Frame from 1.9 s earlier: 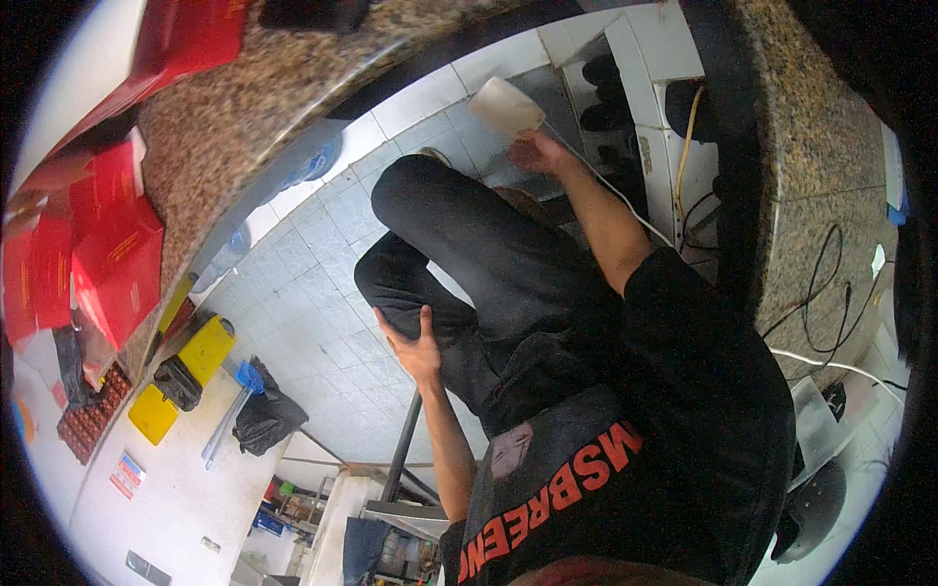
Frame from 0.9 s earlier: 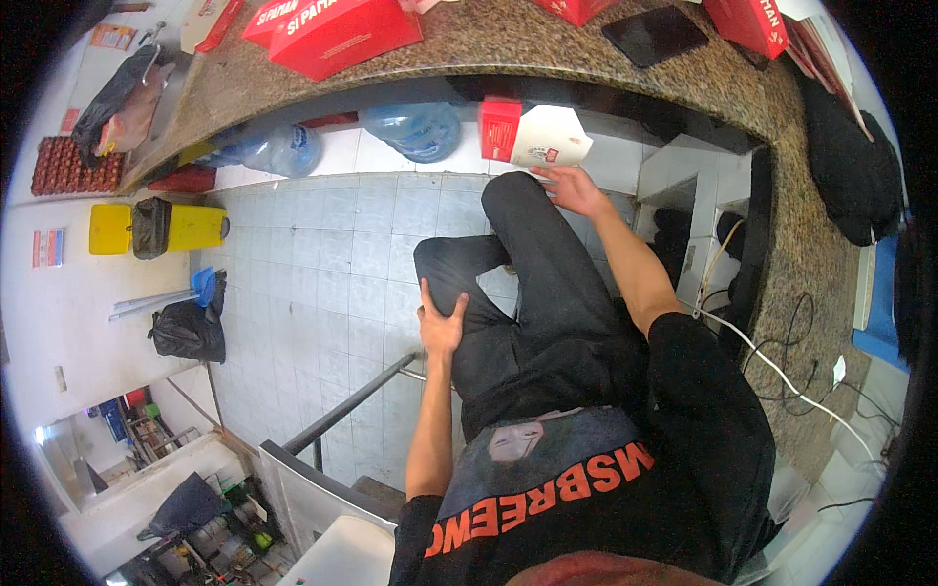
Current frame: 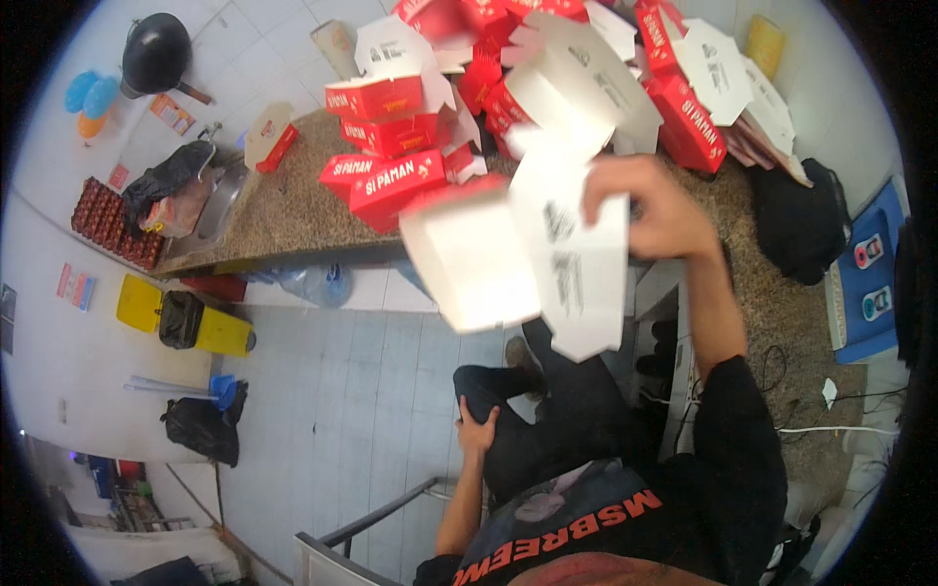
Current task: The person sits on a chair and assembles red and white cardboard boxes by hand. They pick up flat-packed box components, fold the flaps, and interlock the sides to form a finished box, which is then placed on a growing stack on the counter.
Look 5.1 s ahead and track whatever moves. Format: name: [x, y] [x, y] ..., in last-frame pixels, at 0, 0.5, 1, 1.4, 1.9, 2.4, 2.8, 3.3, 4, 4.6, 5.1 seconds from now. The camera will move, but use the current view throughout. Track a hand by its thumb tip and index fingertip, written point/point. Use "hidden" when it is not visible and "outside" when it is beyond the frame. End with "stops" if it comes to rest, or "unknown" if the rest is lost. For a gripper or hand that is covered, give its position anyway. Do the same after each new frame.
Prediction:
red and white cardboard box: [513, 252] outside outside stops
red and white cardboard box: hidden hidden hidden [770, 105] [765, 98] [758, 100] [759, 102] [810, 29] [465, 447] [528, 439] [537, 455]
left hand: [498, 410]/[458, 397] [499, 406]/[461, 394] [495, 409]/[457, 399] [490, 411]/[452, 400] [481, 408]/[445, 395] [484, 406]/[448, 392] [487, 405]/[449, 391] [489, 405]/[458, 397] [461, 481]/[454, 468] [515, 445]/[528, 440] [537, 445]/[551, 448]
right hand: [599, 232]/[599, 217] outside outside [760, 72]/[767, 70] [755, 131]/[757, 122] [762, 111]/[759, 108] [766, 113]/[771, 117] [818, 63]/[820, 67] [517, 424]/[500, 424] [558, 408]/[551, 398] [544, 423]/[552, 422]

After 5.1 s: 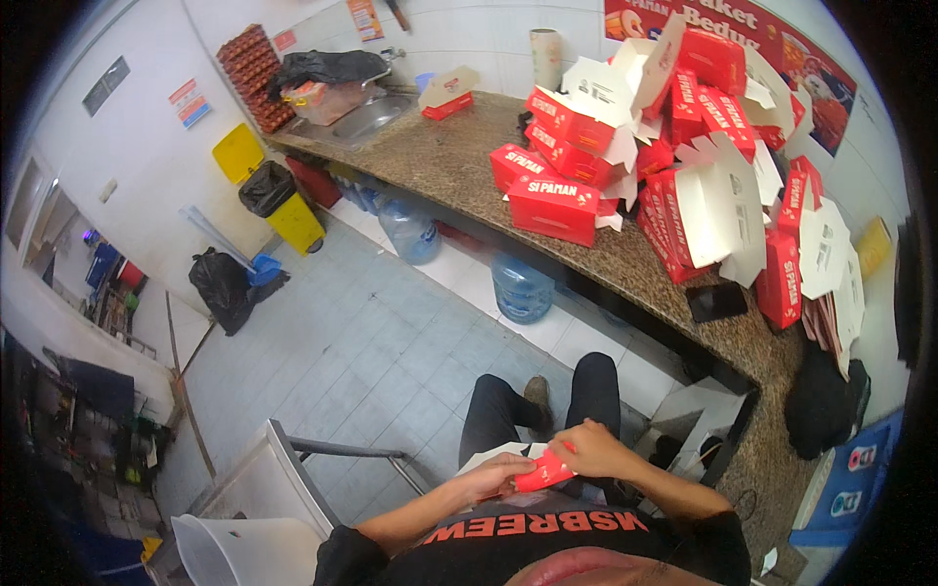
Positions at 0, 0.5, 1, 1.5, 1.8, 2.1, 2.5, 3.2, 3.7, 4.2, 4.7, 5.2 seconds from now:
red and white cardboard box: [533, 469] [534, 465] [536, 465] [458, 317] [523, 359] [531, 383] [508, 390] [534, 439] [503, 447] [507, 463] [506, 476] [499, 398]
left hand: [535, 462]/[543, 472] [528, 462]/[541, 468] [527, 460]/[526, 464] [482, 394]/[458, 373] [487, 403]/[469, 369] [489, 409]/[458, 378] [452, 401]/[475, 398] [479, 492]/[496, 481] [499, 469]/[510, 472] [513, 474]/[519, 482] [514, 470]/[514, 484] [511, 443]/[509, 430]
right hand: [555, 445]/[559, 450] [547, 442]/[555, 442] [534, 449]/[548, 447] [494, 415]/[487, 403] [513, 384]/[515, 363] [496, 416]/[501, 397] [529, 453]/[501, 425] [549, 471]/[547, 462] [551, 439]/[552, 421] [516, 456]/[516, 449] [514, 461]/[520, 460] [530, 435]/[535, 410]

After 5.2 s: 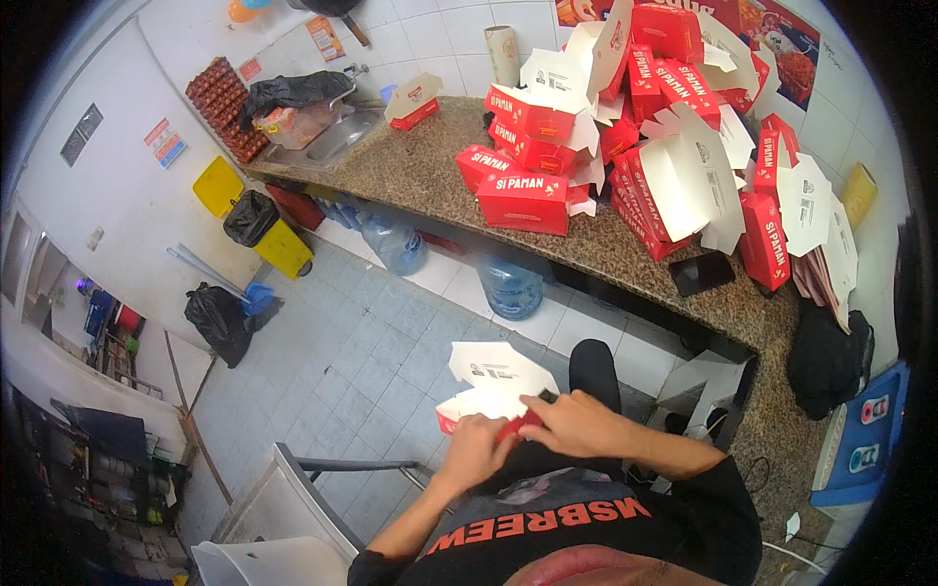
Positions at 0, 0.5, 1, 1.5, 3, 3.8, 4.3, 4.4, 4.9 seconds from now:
red and white cardboard box: [492, 396] [528, 390] [509, 357] [502, 52] [537, 82] stops
red and white cardboard box: hidden hidden hidden hidden [872, 236] [508, 449] [544, 467] [545, 465] [525, 392]
left hand: [509, 439]/[506, 426] [510, 400]/[481, 370] [495, 391]/[464, 359] [513, 441]/[501, 422] [501, 438]/[492, 418] [493, 479]/[494, 471] [548, 456]/[560, 464] [544, 458]/[557, 465] [469, 407]/[455, 382]
right hand: [526, 429]/[529, 404] [521, 385]/[519, 392] [504, 345]/[493, 328] [512, 74]/[516, 64] [886, 253]/[887, 258] [558, 446]/[550, 441] [568, 438]/[569, 435] [569, 429]/[572, 430] [567, 371]/[567, 375]

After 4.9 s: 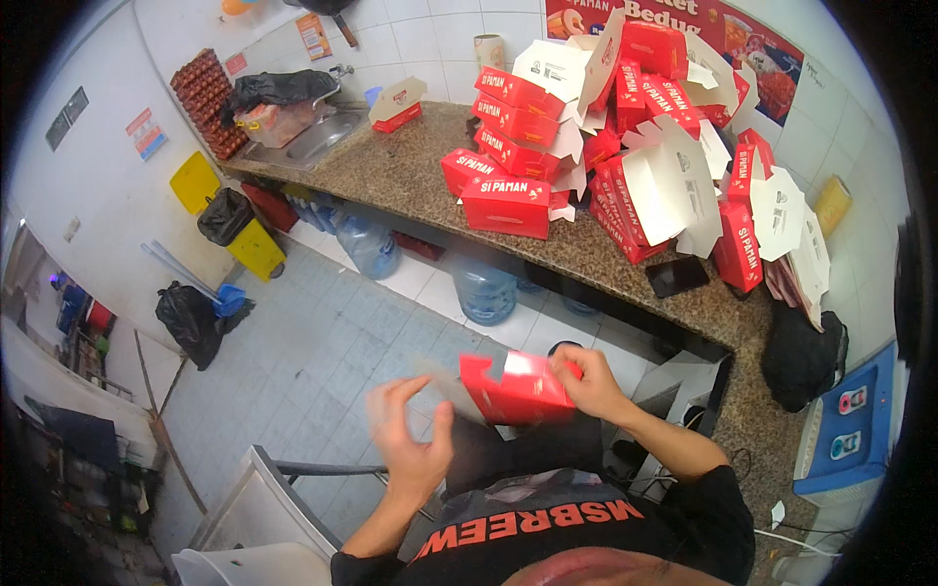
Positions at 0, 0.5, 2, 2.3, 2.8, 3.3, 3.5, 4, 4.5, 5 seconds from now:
red and white cardboard box: [509, 390] [499, 335] [513, 431] [492, 455] [491, 445] [493, 464] [494, 470] [475, 434] [483, 396] [509, 407]
left hand: [457, 404]/[442, 379] [474, 401]/[454, 368] [478, 484]/[491, 472] [489, 481]/[500, 475] [495, 468]/[506, 472] [500, 468]/[508, 478] [502, 469]/[509, 480] [464, 440]/[473, 448] [497, 444]/[486, 426] [487, 398]/[467, 374]
right hand: [549, 368]/[549, 372] [503, 371]/[489, 351] [531, 458]/[523, 450] [525, 445]/[512, 438] [500, 443]/[493, 433] [495, 443]/[501, 443] [493, 453]/[500, 450] [494, 426]/[493, 423] [495, 441]/[502, 430] [500, 377]/[501, 378]

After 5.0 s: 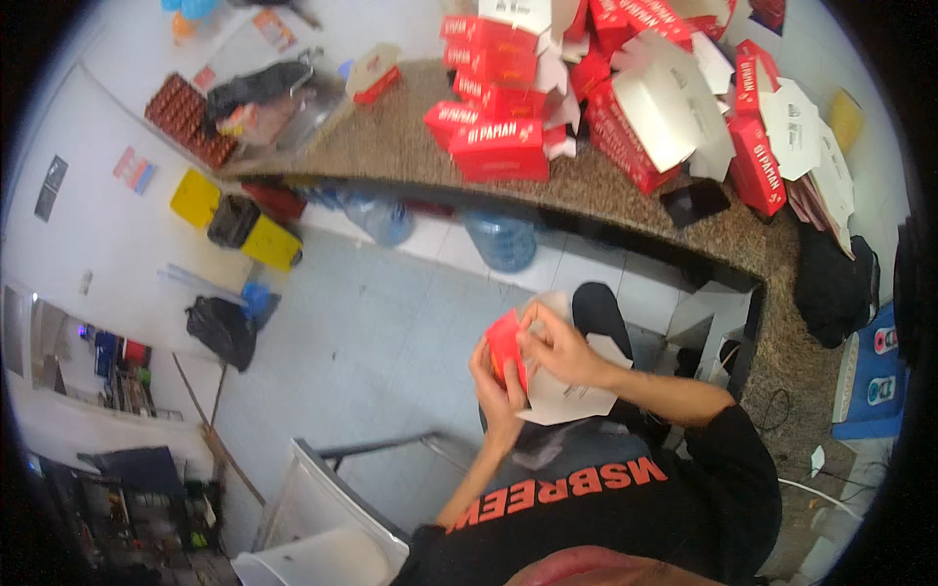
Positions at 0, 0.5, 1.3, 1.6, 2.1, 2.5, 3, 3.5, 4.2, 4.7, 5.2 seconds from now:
red and white cardboard box: [535, 363] [521, 337] [464, 343] [490, 356] [467, 316] outside [493, 4] stops
left hand: [509, 357]/[486, 336] [501, 351]/[490, 347] [406, 362]/[421, 337] [437, 361]/[431, 333] [400, 364]/[432, 336] [525, 399]/[510, 383] [521, 405]/[504, 384] [517, 397]/[502, 377] stops
right hand: [519, 335]/[520, 336] [524, 321]/[531, 317] [537, 360]/[526, 357] [526, 318]/[514, 302] [499, 259]/[489, 255] outside [585, 197]/[568, 174] [811, 184]/[818, 174] [817, 173]/[825, 175] [815, 165]/[821, 179] [825, 165]/[826, 172]

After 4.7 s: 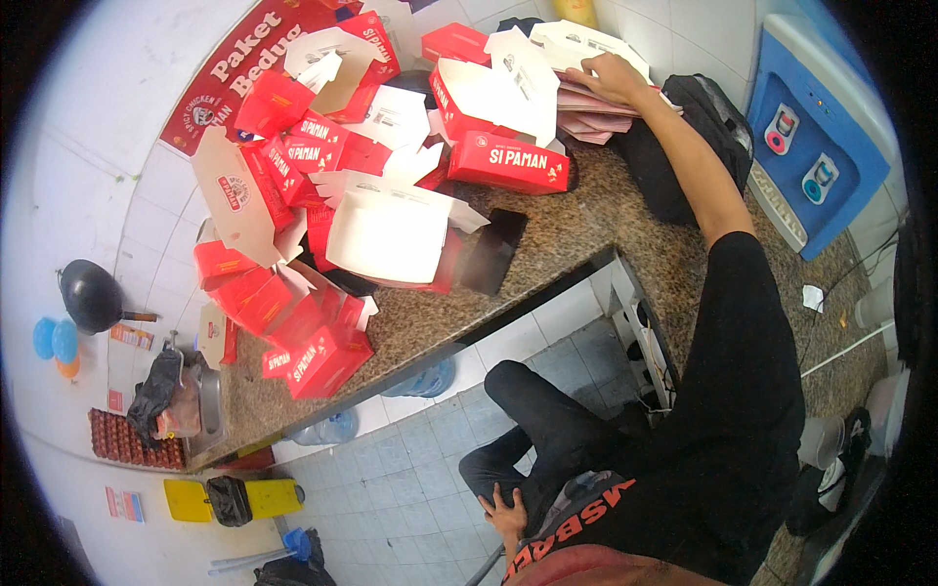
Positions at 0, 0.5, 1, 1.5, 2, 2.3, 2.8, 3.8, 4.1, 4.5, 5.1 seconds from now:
red and white cardboard box: [589, 56] [592, 59] outside [327, 535] [515, 522] [525, 514] [436, 515] [416, 512] [450, 501] [477, 530] [486, 534]
left hand: [517, 490]/[495, 484] [517, 489]/[496, 485] [518, 488]/[496, 484] [415, 555]/[378, 546] [532, 523]/[543, 514] [521, 514]/[539, 501] [434, 550]/[409, 544] [438, 519]/[395, 524] [448, 519]/[478, 500] [488, 533]/[481, 514] [508, 534]/[518, 528]
right hand: [570, 75]/[589, 76] [582, 59]/[590, 61] outside [465, 490]/[447, 506] [518, 514]/[498, 507] [516, 488]/[521, 483] [453, 481]/[468, 478] [438, 514]/[430, 507] [516, 509]/[491, 515] [503, 518]/[496, 514] [484, 482]/[472, 483]

